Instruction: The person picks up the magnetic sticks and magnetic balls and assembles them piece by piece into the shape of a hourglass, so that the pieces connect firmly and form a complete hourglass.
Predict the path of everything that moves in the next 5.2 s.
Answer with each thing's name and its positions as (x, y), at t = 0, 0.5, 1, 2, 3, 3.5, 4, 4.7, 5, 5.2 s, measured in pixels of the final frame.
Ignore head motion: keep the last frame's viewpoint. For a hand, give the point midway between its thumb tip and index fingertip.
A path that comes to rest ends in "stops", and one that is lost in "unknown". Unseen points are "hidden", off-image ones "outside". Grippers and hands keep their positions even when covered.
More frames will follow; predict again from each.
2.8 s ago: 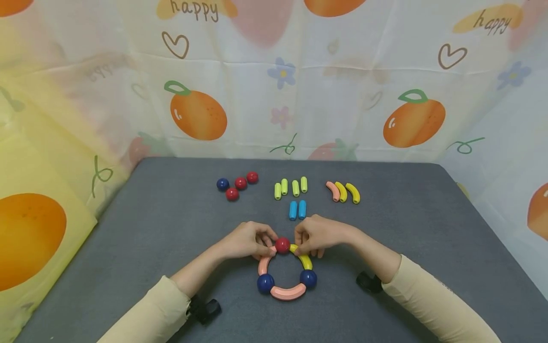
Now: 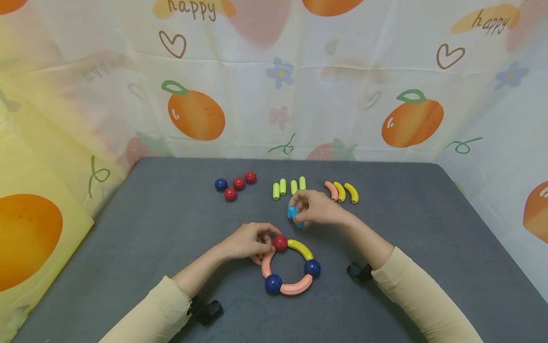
blue magnetic stick: (295, 215) (279, 227) (278, 231) (279, 233) (277, 238) (278, 242) stops
blue magnetic stick: (291, 211) (291, 211) (291, 211) (291, 211) (291, 211) (293, 211) (294, 209) (297, 207) (298, 209) (302, 216)
right hand: (288, 214) (273, 227) (271, 233) (287, 199) (282, 204) (284, 207) (288, 209) (288, 205) (292, 208) (294, 217)

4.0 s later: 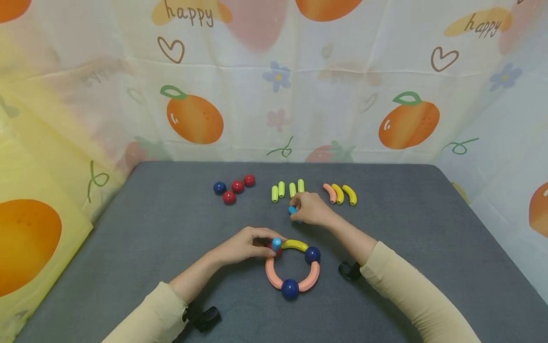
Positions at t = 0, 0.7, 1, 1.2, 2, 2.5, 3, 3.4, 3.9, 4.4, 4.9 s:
blue magnetic stick: (276, 245) (277, 245) (277, 246) (277, 246) (277, 246) (277, 246) (277, 246) (275, 252) (273, 256) (273, 258) (274, 262)
blue magnetic stick: (293, 212) (295, 209) (297, 211) (300, 218) (301, 242) (301, 243) (302, 243) (299, 242) (294, 240) (292, 240) (286, 240)
right hand: (286, 211) (287, 207) (290, 210) (293, 219) (294, 243) (297, 246) (299, 248) (296, 246) (293, 243) (294, 237) (295, 214)

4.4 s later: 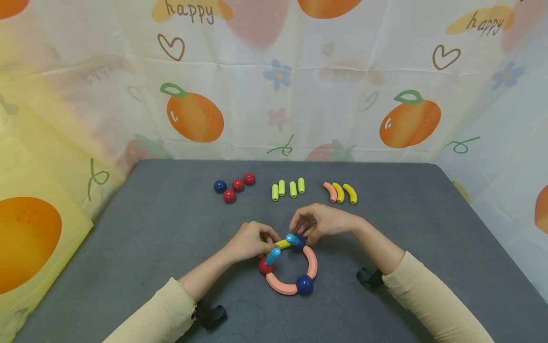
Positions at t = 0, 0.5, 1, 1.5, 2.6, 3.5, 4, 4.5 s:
blue magnetic stick: (273, 256) (274, 260) (274, 261) (276, 266) (278, 265) (283, 268) stops
blue magnetic stick: (292, 239) (286, 238) (285, 239) (281, 240) (279, 239) (276, 242) stops
light green magnetic stick: (301, 186) (301, 186) (301, 186) (301, 186) (301, 184) (303, 187) (304, 197) (306, 230)
right hand: (294, 236) (295, 213) (291, 190) (286, 185) (291, 179) (296, 185) (296, 197) (299, 232)

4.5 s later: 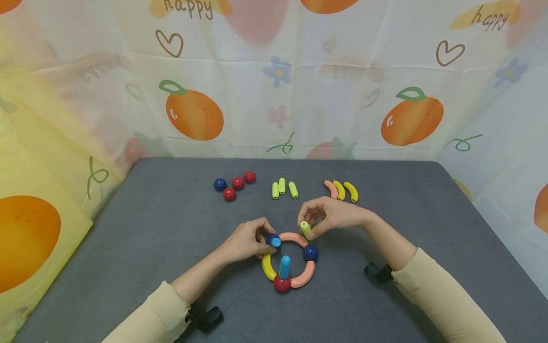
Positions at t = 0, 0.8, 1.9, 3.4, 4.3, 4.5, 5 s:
light green magnetic stick: (307, 230) (304, 243) (302, 245) stops
red magnetic ball: (249, 177) (249, 177) (249, 177) (249, 177) (256, 181) (259, 179) (281, 216)
right hand: (299, 231) (297, 244) (292, 243) (242, 174) (248, 182) (251, 181) (274, 216)

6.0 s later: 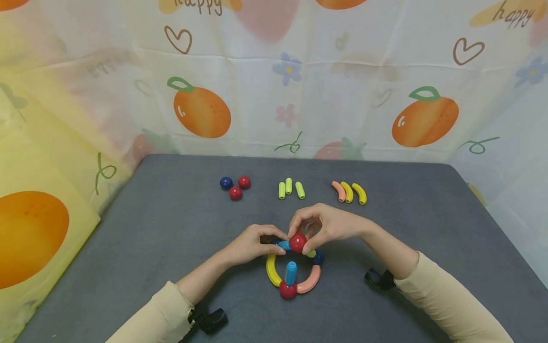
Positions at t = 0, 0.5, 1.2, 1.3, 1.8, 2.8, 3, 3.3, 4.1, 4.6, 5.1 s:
blue magnetic stick: (290, 272) (290, 273) (293, 270) (295, 268) (300, 266) (299, 264) (300, 264) (301, 265) stops
light green magnetic stick: (309, 252) (309, 253) (308, 247) (307, 244) (306, 239) (306, 240) (306, 241) hidden hidden hidden hidden
left hand: (283, 246) (283, 246) (282, 245) (281, 244) (280, 245) (277, 249) (276, 251) (276, 255) stops
right hand: (292, 244) (292, 244) (308, 239) (309, 244) (304, 265) (296, 270) (297, 268) (300, 269) (302, 267) (309, 253) (309, 217)

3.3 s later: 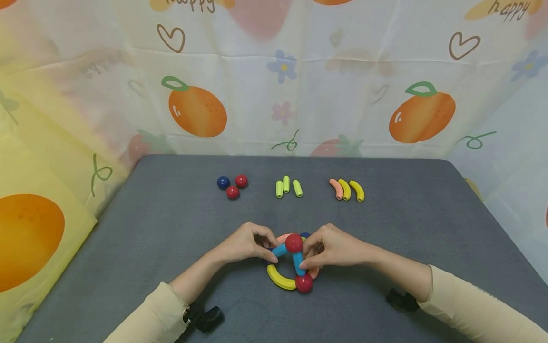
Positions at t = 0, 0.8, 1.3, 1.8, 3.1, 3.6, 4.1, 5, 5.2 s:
light green magnetic stick: (297, 189) (297, 189) (297, 189) (297, 189) (297, 189) (299, 190) (303, 188) (285, 217) (283, 222)
right hand: (297, 267) (300, 265) (307, 252) (306, 216) (288, 183) (288, 186) (293, 183) (276, 211) (274, 217)

